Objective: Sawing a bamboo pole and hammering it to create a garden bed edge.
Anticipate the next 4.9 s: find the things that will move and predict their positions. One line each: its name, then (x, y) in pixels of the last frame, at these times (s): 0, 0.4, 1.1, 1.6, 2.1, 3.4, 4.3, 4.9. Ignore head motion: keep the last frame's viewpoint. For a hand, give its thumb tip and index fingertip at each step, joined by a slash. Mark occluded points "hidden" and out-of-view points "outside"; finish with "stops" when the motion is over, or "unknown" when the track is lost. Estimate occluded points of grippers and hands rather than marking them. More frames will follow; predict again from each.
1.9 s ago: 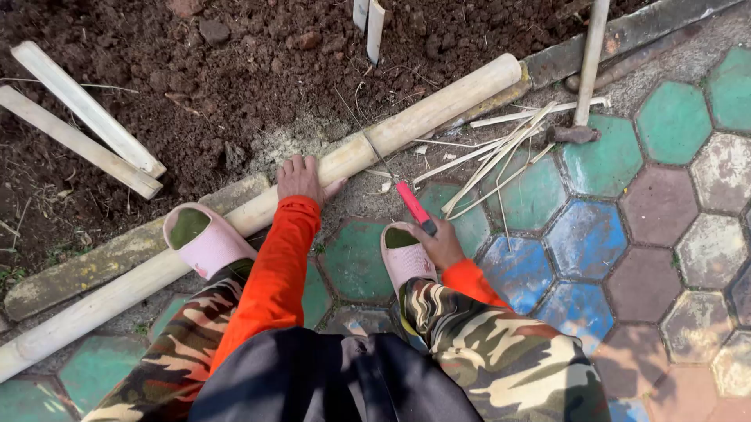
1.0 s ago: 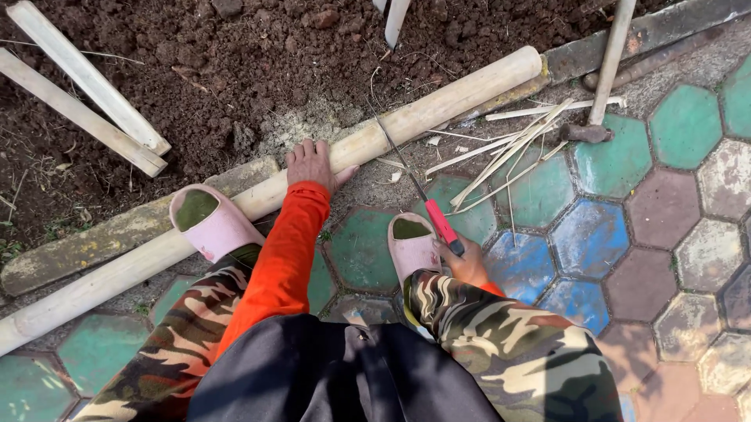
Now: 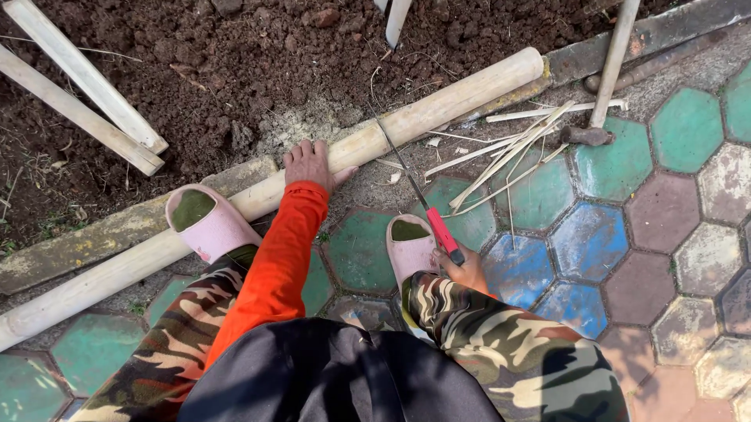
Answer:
red-handled hand saw: (431, 211) (413, 177) (435, 223) (430, 217) (431, 217) (410, 175) (419, 168) (420, 165)
long bamboo pole: (263, 197) (260, 196) (261, 200) (261, 199) (260, 195) (268, 184) (275, 176) (275, 174)
left hand: (357, 171)/(320, 148) (355, 168)/(315, 149) (355, 173)/(315, 151) (356, 172)/(316, 151) (357, 171)/(318, 146) (357, 162)/(316, 142) (365, 156)/(323, 137) (365, 155)/(322, 134)
right hand: (438, 251)/(440, 242) (423, 221)/(424, 220) (445, 266)/(449, 259) (440, 258)/(443, 246) (438, 254)/(440, 244) (416, 213)/(420, 212) (425, 210)/(426, 202) (424, 208)/(426, 200)

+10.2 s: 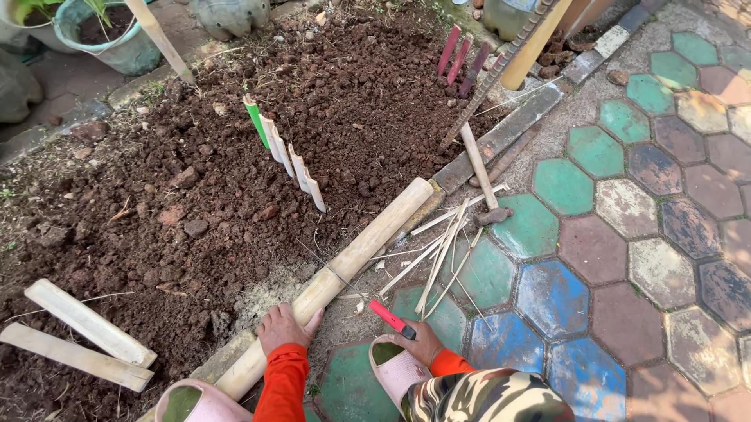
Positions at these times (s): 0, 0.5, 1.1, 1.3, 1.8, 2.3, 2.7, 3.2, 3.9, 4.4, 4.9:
red-handled hand saw: (372, 304) (371, 305) (371, 304) (372, 304) (376, 301) (382, 315) (390, 319) (388, 325) (345, 287) (338, 285) (331, 279)
long bamboo pole: (248, 367) (248, 369) (241, 381) (242, 376) (238, 364) (243, 383) (245, 381) (249, 395) (247, 374) (247, 381) (250, 383)
left hand: (321, 314)/(284, 312) (322, 315)/(285, 314) (325, 326)/(287, 318) (323, 324)/(285, 318) (298, 313)/(276, 308) (309, 328)/(283, 327) (313, 326)/(285, 320) (316, 337)/(286, 329) (314, 323)/(289, 315) (313, 326)/(285, 324) (314, 329)/(288, 324)
right hand: (389, 337)/(393, 332) (390, 339)/(395, 333) (394, 340)/(396, 333) (397, 341)/(405, 336) (401, 338)/(400, 329) (408, 353)/(407, 343) (415, 357)/(417, 356) (413, 356)/(412, 348) (371, 322)/(378, 319) (368, 318)/(376, 314) (355, 313)/(363, 311)

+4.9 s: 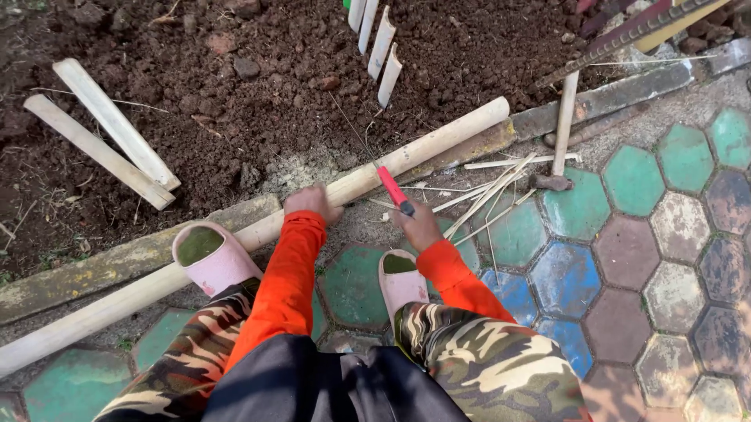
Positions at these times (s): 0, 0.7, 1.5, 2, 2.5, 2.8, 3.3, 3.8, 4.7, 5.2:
red-handled hand saw: (380, 169) (415, 217) (392, 175) (399, 182) (400, 192) (420, 220) (408, 210) (404, 208) (381, 182) (372, 173)
right hand: (390, 213)/(397, 215) (428, 265)/(431, 265) (403, 219)/(411, 220) (408, 227)/(414, 223) (414, 240)/(420, 236) (430, 268)/(432, 259) (418, 259)/(422, 258) (415, 255)/(421, 257) (392, 226)/(395, 223) (386, 218)/(395, 218)

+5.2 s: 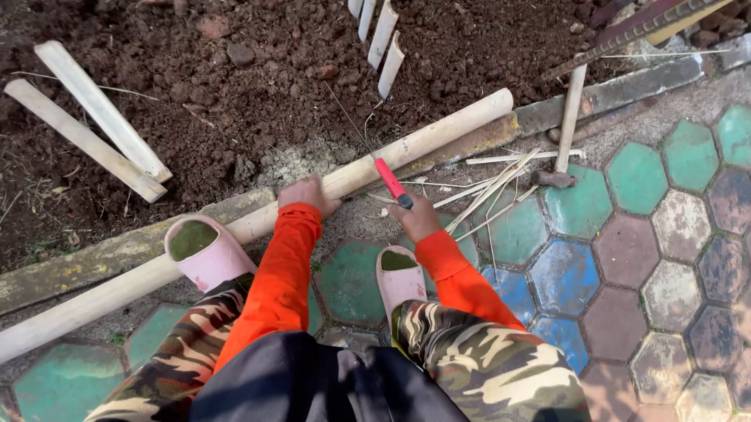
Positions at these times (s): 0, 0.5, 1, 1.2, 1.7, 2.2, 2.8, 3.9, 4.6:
red-handled hand saw: (378, 161) (377, 155) (383, 161) (407, 195) (404, 193) (382, 168) (397, 187) (421, 219) (379, 161)
right hand: (391, 208)/(400, 208) (388, 201)/(393, 195) (392, 208)/(397, 207) (419, 243)/(426, 243) (417, 244)/(421, 242) (391, 214)/(398, 215) (410, 236)/(416, 235) (433, 269)/(437, 266) (395, 215)/(404, 215)

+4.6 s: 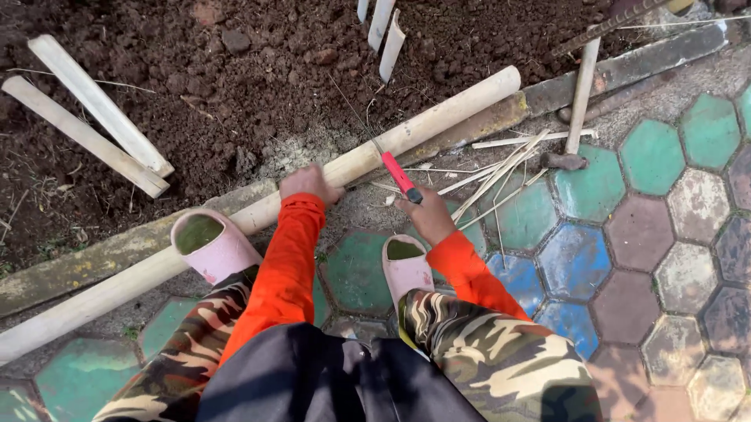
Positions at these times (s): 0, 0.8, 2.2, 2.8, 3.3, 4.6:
red-handled hand saw: (385, 154) (423, 202) (379, 156) (398, 185) (384, 167) (398, 186)
right hand: (402, 208)/(410, 208) (428, 250)/(437, 248) (392, 197)/(398, 197) (409, 232)/(413, 228) (395, 213)/(399, 214) (406, 235)/(410, 238)

